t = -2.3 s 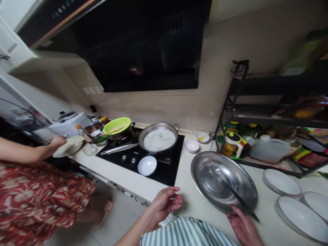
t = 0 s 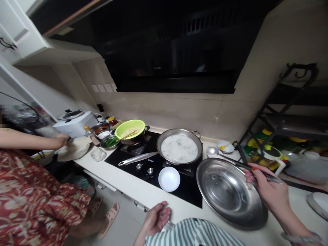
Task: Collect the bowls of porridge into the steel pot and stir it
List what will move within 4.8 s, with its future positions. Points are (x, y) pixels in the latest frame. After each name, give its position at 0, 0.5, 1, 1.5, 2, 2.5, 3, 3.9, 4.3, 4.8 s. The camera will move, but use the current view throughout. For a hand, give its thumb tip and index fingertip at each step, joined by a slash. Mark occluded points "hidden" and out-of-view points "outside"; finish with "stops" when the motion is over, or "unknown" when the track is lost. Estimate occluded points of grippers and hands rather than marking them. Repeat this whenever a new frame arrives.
steel ladle with black handle: (238, 163) (203, 155) (209, 154) (212, 156) (244, 180) (255, 198) (217, 158) (210, 156) (211, 157) (245, 183)
left hand: (164, 203)/(166, 202) (166, 202)/(167, 202) (167, 202)/(169, 201) (169, 201)/(171, 200) (171, 200)/(173, 200) stops
right hand: (250, 167)/(247, 164) (209, 157)/(207, 155) (217, 152)/(218, 153) (226, 156)/(227, 157) (258, 184)/(256, 182) (262, 216)/(257, 205) (232, 165)/(229, 162) (219, 154)/(221, 156) (223, 157)/(225, 157) (258, 186)/(258, 186)

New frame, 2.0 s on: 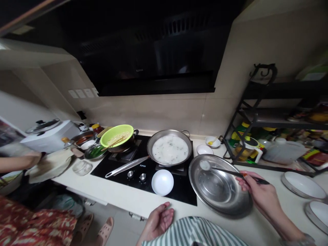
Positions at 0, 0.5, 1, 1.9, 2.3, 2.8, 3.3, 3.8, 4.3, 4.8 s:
steel ladle with black handle: (231, 172) (241, 187) (205, 155) (200, 154) (201, 154) (232, 174) (232, 195) (239, 186) (239, 170) (195, 152)
left hand: (166, 203)/(169, 203) (168, 204)/(170, 203) (168, 204)/(170, 203) (167, 204)/(170, 204) (167, 204)/(170, 204) (168, 204)/(171, 204) (174, 202)/(176, 203) (202, 196)/(200, 197) (192, 186)/(193, 187) (179, 192)/(181, 194)
right hand: (242, 174)/(241, 172) (248, 203)/(243, 194) (219, 160)/(217, 157) (207, 151)/(209, 152) (210, 153)/(212, 153) (242, 176)/(243, 175) (239, 209)/(232, 202) (248, 196)/(247, 189) (254, 177)/(254, 174) (198, 157)/(197, 153)

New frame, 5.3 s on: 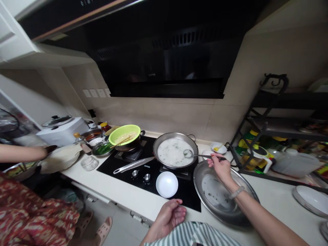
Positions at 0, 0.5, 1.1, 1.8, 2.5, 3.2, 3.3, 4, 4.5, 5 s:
steel ladle with black handle: (204, 156) (205, 157) (205, 157) (242, 178) (247, 197) (201, 155) (199, 155) (206, 157) stops
left hand: (179, 200)/(181, 201) (178, 201)/(181, 202) (179, 203)/(182, 204) (180, 201)/(183, 203) (181, 202)/(184, 203) (178, 201)/(181, 202) (178, 201)/(181, 202) (159, 167)/(159, 159) (148, 158)/(148, 159) (148, 158)/(149, 160)
right hand: (210, 153)/(212, 154) (212, 154)/(214, 155) (213, 154)/(215, 156) (255, 181)/(255, 179) (259, 208)/(258, 203) (205, 158)/(204, 156) (203, 158)/(202, 156) (213, 154)/(214, 155) (212, 155)/(213, 157) (215, 156)/(217, 158)

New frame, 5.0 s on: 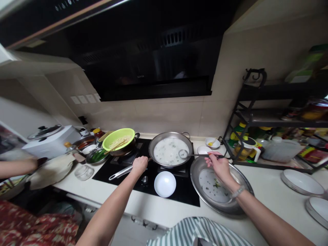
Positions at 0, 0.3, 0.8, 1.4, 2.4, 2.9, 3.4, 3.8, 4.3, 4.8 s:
steel ladle with black handle: (200, 155) (203, 156) (233, 178) (225, 164) (197, 153) (197, 153) (198, 154) (200, 155) stops
left hand: (144, 161)/(145, 162) (144, 160)/(145, 162) (144, 161)/(145, 162) (144, 161)/(145, 161) (145, 160)/(146, 160) (145, 160)/(146, 160) (149, 162)/(146, 157) (156, 160)/(150, 154) stops
right hand: (208, 152)/(210, 153) (214, 154)/(216, 154) (240, 180)/(240, 178) (235, 171)/(233, 166) (203, 150)/(205, 151) (204, 150)/(205, 151) (206, 151)/(207, 152) (207, 153)/(209, 153) stops

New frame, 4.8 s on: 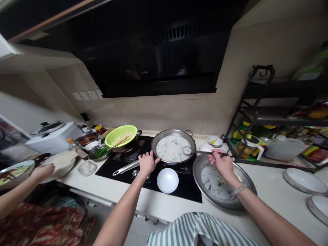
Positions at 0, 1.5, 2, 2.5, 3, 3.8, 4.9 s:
steel ladle with black handle: (204, 152) (195, 152) (198, 150) (199, 151) (196, 152) (232, 168) (191, 156)
right hand: (212, 149)/(213, 151) (200, 154)/(198, 152) (205, 147)/(207, 148) (206, 148)/(209, 149) (203, 147)/(206, 148) (242, 167)/(244, 167) (196, 152)/(197, 154)

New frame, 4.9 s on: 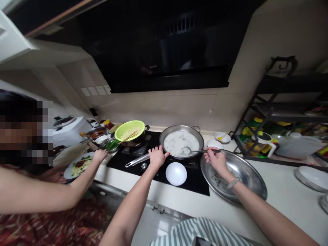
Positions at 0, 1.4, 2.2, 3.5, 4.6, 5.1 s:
steel ladle with black handle: (200, 151) (202, 152) (245, 173) (238, 182) (201, 150) (205, 147)
right hand: (206, 148)/(207, 149) (212, 149)/(214, 151) (256, 175)/(261, 177) (240, 186)/(237, 181) (210, 147)/(213, 149) (214, 144)/(217, 146)

